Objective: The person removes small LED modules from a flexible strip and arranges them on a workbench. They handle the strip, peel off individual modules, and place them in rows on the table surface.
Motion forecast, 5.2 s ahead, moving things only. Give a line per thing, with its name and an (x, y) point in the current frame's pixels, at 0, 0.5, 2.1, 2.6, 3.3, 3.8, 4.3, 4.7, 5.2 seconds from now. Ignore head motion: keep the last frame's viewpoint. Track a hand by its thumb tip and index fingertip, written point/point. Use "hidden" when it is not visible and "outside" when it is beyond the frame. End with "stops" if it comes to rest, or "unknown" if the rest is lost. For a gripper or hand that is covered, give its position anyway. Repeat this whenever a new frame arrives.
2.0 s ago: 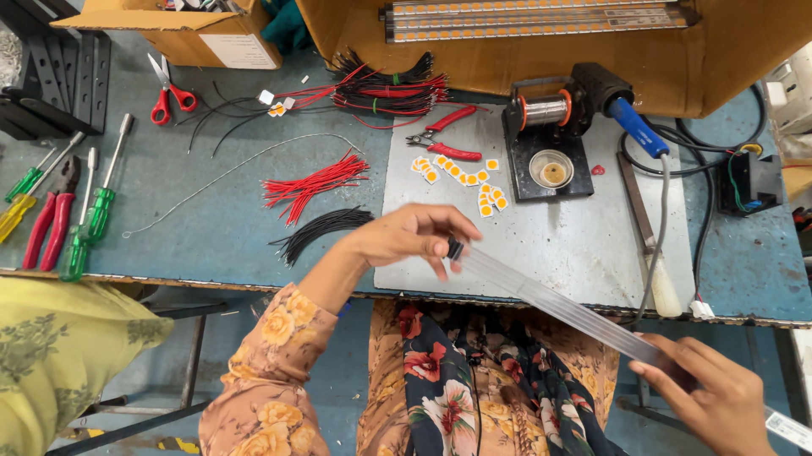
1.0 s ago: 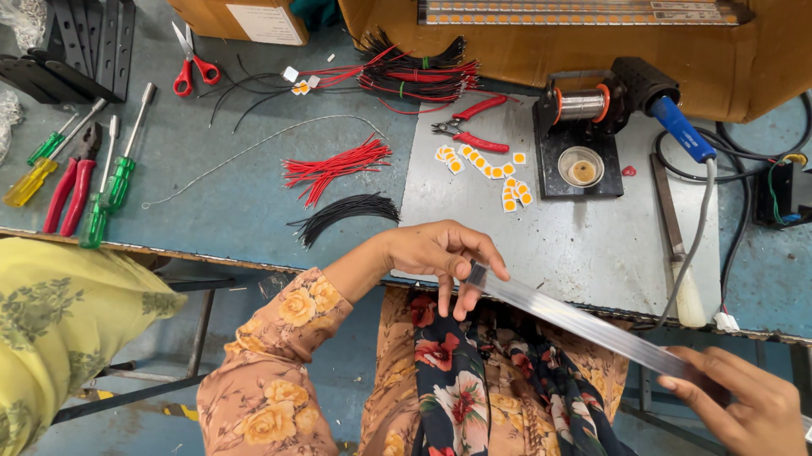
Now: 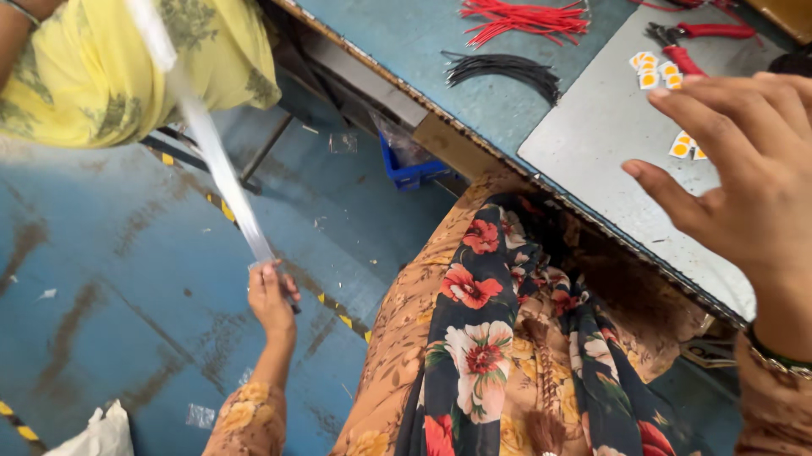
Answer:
long clear plastic tube: (213, 152) (383, 185) hidden hidden hidden hidden hidden hidden hidden
left hand: (268, 267)/(280, 264) (377, 259)/(382, 261) (445, 234)/(445, 221) (451, 204)/(453, 198) (638, 167)/(659, 138) (681, 208)/(708, 182) (626, 198)/(653, 181) (618, 173)/(646, 148) (624, 190)/(648, 164)
right hand: (636, 161)/(665, 97) (660, 216)/(681, 184) (623, 295)/(602, 275) outside/(705, 403) outside/(719, 402) (711, 377)/(673, 342) (666, 276)/(676, 265) (644, 210)/(670, 189) (646, 203)/(667, 189)

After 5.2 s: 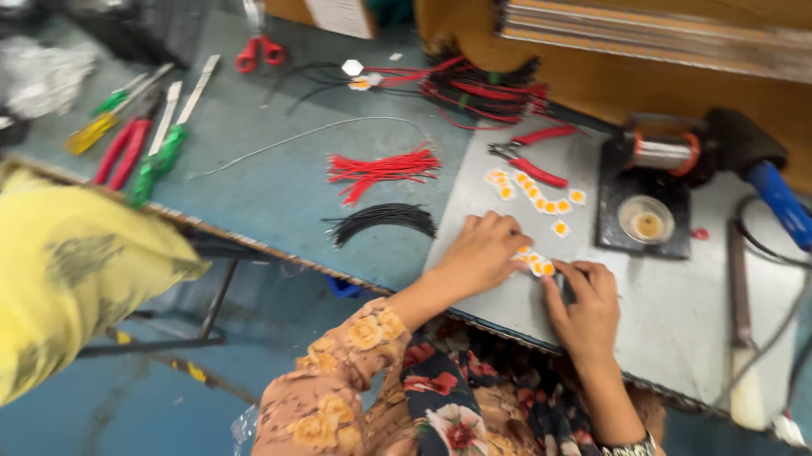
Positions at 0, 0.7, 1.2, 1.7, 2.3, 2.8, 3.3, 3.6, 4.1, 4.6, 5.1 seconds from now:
white and yellow LED module: (548, 269) (544, 279) (548, 277) (548, 279) (551, 285) stops
left hand: (523, 271)/(532, 243) (518, 259)/(529, 240) (516, 266)/(525, 248) (503, 273)/(506, 254) (494, 263)/(495, 246) (492, 251)/(490, 240) (496, 223)/(494, 210) (506, 238)/(510, 223) (518, 250)/(526, 239) (527, 265)/(541, 249) (513, 252)/(522, 234)
right hand: (545, 278)/(555, 261) (546, 283)/(551, 268) (548, 282)/(554, 267) (547, 284)/(554, 270) (549, 284)/(554, 273) (553, 281)/(556, 272) (556, 288)/(559, 280) stops

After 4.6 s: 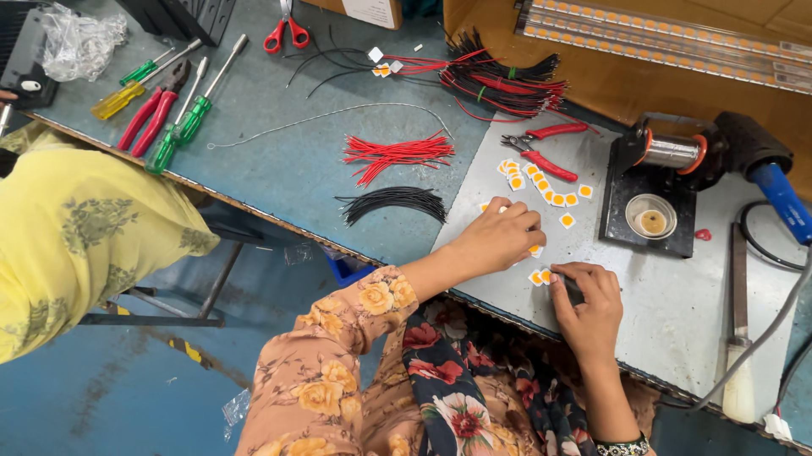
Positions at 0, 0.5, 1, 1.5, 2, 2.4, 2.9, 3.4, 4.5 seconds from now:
white and yellow LED module: (534, 250) (519, 237) (546, 267) (557, 275) (562, 276) (554, 271) (504, 238) (507, 239) hidden
left hand: (525, 261)/(538, 246) (512, 248)/(521, 231) (538, 276)/(546, 257) (552, 286)/(562, 266) (534, 260)/(547, 242) (507, 233)/(515, 211) (474, 229)/(477, 207) (507, 200)/(502, 167) (518, 243)/(535, 223)
right hand: (553, 279)/(555, 269) (555, 282)/(558, 274) (561, 282)/(562, 277) (566, 283)/(567, 281) (567, 280)/(570, 278) (557, 274)/(562, 273) (508, 245)/(515, 244) (547, 291)/(552, 280) (560, 280)/(560, 273)

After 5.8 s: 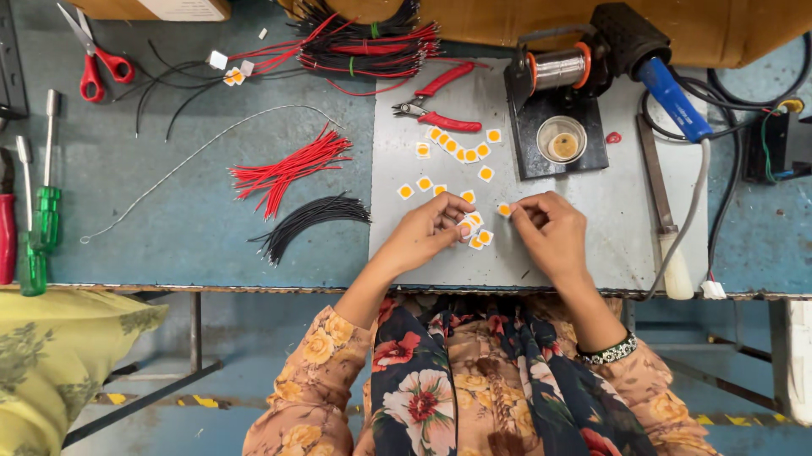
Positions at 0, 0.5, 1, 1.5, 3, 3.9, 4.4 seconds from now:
white and yellow LED module: (473, 222) (476, 222) (497, 193) (486, 187) stops
white and yellow LED module: (466, 228) (469, 229) (458, 218) (464, 218) (451, 218) (464, 225) (494, 203)
left hand: (465, 230)/(470, 210) (466, 230)/(473, 213) (454, 222)/(458, 205) (458, 222)/(462, 206) (445, 218)/(446, 205) (445, 223)/(446, 216) (404, 131)/(398, 119)
right hand: (512, 207)/(514, 206) (493, 227)/(489, 225) (508, 194)/(510, 193) (482, 219)/(475, 217) (461, 230)/(459, 229) (472, 232)/(469, 231) (504, 211)/(503, 209)

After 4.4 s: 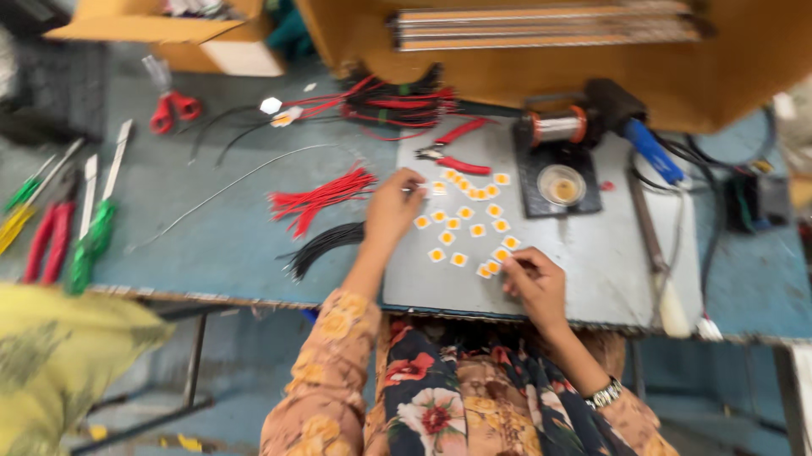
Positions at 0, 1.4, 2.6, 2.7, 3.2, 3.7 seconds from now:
small red-handled wire cutters: (449, 149) (449, 149) (449, 149) (449, 149) (445, 172) (446, 164)
white and yellow LED module: (501, 255) (515, 255) (509, 276) stops
left hand: (424, 192)/(420, 182) (383, 277)/(370, 263) (432, 232)/(426, 213) (436, 210)/(437, 195) (441, 186)/(437, 171) (435, 185)/(437, 176)
right hand: (509, 264)/(508, 263) (528, 262)/(531, 266) (539, 290)/(546, 292) (540, 292)/(544, 296) (532, 294)/(540, 302) (534, 297)/(540, 304)

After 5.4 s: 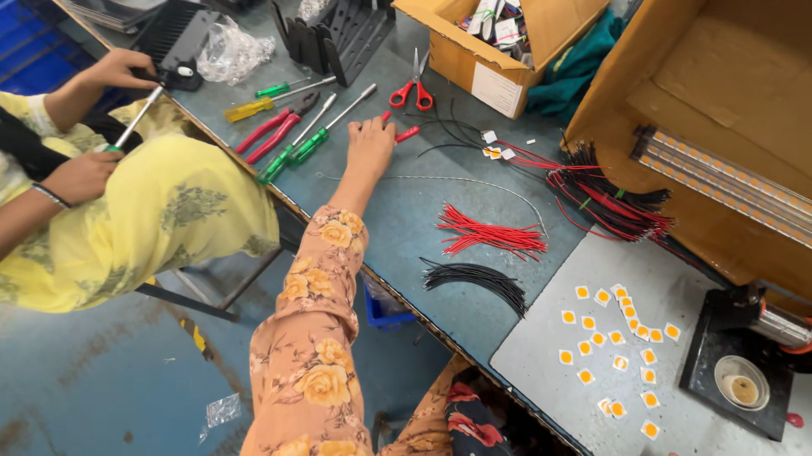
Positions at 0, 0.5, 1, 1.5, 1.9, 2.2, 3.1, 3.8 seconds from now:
small red-handled wire cutters: (391, 132) (381, 128) (380, 117) (472, 162) (649, 203) (656, 171) (621, 184) (621, 184)
left hand: (406, 128)/(403, 120) (389, 118)/(390, 116) (391, 125)/(389, 118) (466, 184)/(474, 175) (651, 211)/(656, 203) (664, 179)/(664, 170) (611, 316)/(638, 313) (645, 314)/(656, 303)

